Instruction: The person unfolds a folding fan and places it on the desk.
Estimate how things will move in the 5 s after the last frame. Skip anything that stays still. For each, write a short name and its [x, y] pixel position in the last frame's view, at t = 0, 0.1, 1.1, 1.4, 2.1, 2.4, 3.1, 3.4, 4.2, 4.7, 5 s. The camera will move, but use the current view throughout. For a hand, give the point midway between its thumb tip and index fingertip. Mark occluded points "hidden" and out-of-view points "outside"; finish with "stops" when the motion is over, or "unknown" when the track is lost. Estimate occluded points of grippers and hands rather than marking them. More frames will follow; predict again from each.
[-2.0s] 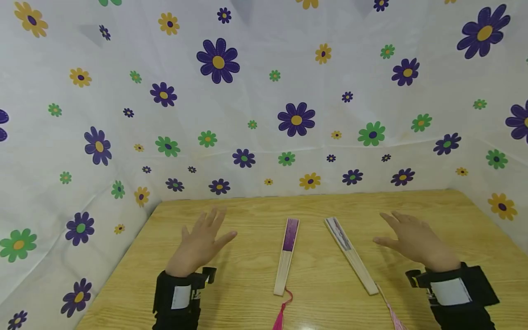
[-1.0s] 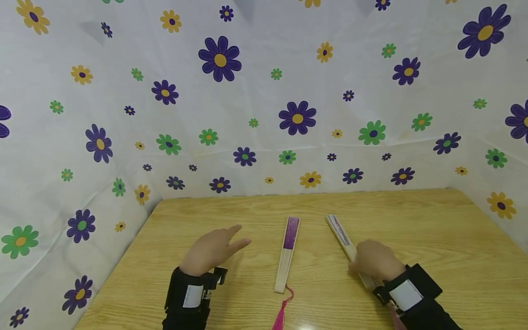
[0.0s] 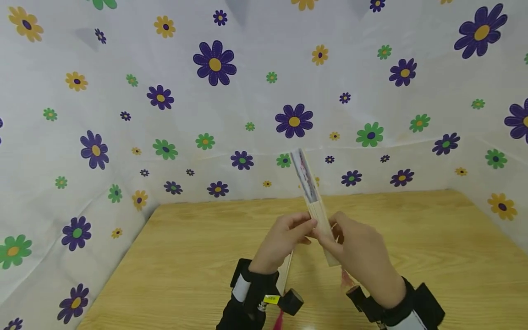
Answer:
white floral folding fan with pink tassel: [316, 208] [314, 209] [310, 212] [312, 210] [311, 209] [309, 210] [307, 211] [305, 211] [308, 211] stops
left hand: [307, 218] [305, 217] [301, 216] [301, 215] [299, 216] [298, 218] [296, 219] stops

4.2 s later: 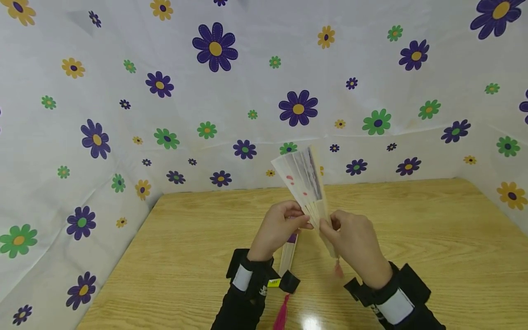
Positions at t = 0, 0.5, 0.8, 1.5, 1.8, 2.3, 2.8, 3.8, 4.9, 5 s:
white floral folding fan with pink tassel: [312, 202] [314, 201] [315, 200] [315, 197] [315, 198] [316, 196] [316, 195] [317, 192] [318, 185] [318, 185]
left hand: [299, 210] [298, 211] [297, 210] [295, 210] [295, 209] [293, 208] [292, 208] [289, 206] [285, 202] [286, 202]
right hand: [314, 220] [316, 220] [317, 220] [319, 220] [319, 220] [320, 219] [322, 218] [323, 218] [327, 214] [329, 211]

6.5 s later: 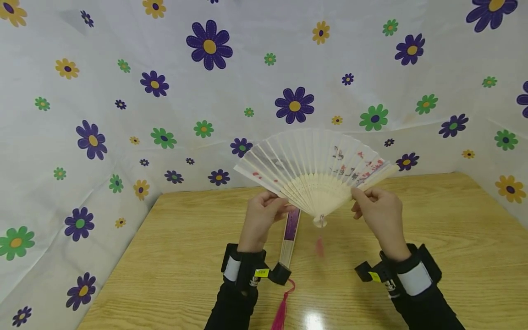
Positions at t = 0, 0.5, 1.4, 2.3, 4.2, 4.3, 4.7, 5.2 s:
white floral folding fan with pink tassel: [318, 174] [316, 173] [311, 167] [310, 164] [392, 221] stops
left hand: [279, 195] [276, 193] [269, 189] [265, 187] [306, 215] [278, 206] [237, 196] [248, 195]

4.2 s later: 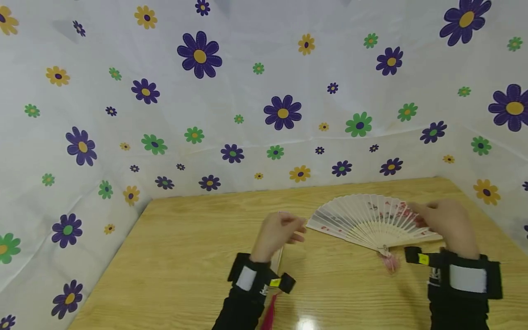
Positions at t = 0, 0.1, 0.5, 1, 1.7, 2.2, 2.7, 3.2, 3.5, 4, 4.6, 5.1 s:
purple folding fan with red tassel: [277, 258] [277, 258] [272, 249] [278, 246] [269, 208] [281, 208] [281, 207] [280, 206] [281, 205] [282, 204] [283, 199] [284, 197]
left hand: [294, 219] [267, 209] [226, 200] [237, 199] [273, 206] [276, 207] [275, 209] [273, 211] [272, 211] [270, 212] [267, 211] [265, 211]

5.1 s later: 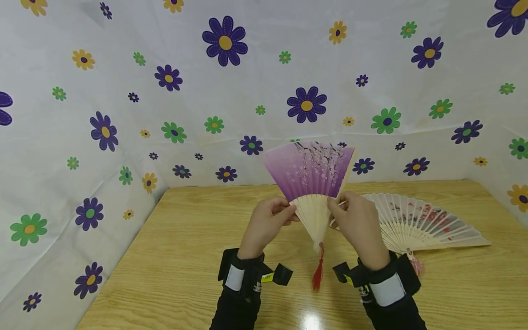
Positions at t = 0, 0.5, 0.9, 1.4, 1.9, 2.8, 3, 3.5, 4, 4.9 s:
purple folding fan with red tassel: [314, 194] [314, 192] [315, 191] [313, 188] [311, 183] [309, 179] [308, 177] [305, 170] [303, 165] [303, 159]
left hand: [287, 207] [285, 205] [285, 205] [282, 203] [277, 202] [273, 199] [271, 198] [266, 195] [263, 193] [261, 190]
right hand: [318, 202] [322, 200] [322, 202] [325, 203] [326, 201] [327, 199] [328, 199] [328, 195] [329, 193] [332, 188]

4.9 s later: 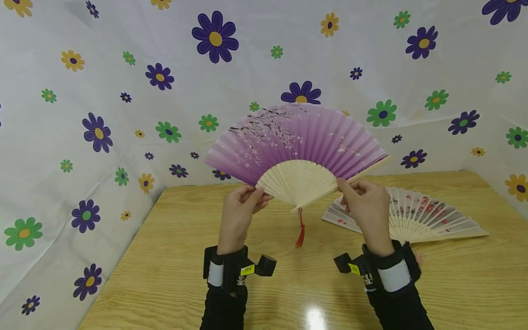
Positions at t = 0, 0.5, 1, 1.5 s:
purple folding fan with red tassel: [297, 156] [295, 151] [291, 145] [287, 141]
left hand: [256, 188] [252, 186] [248, 184] [244, 183]

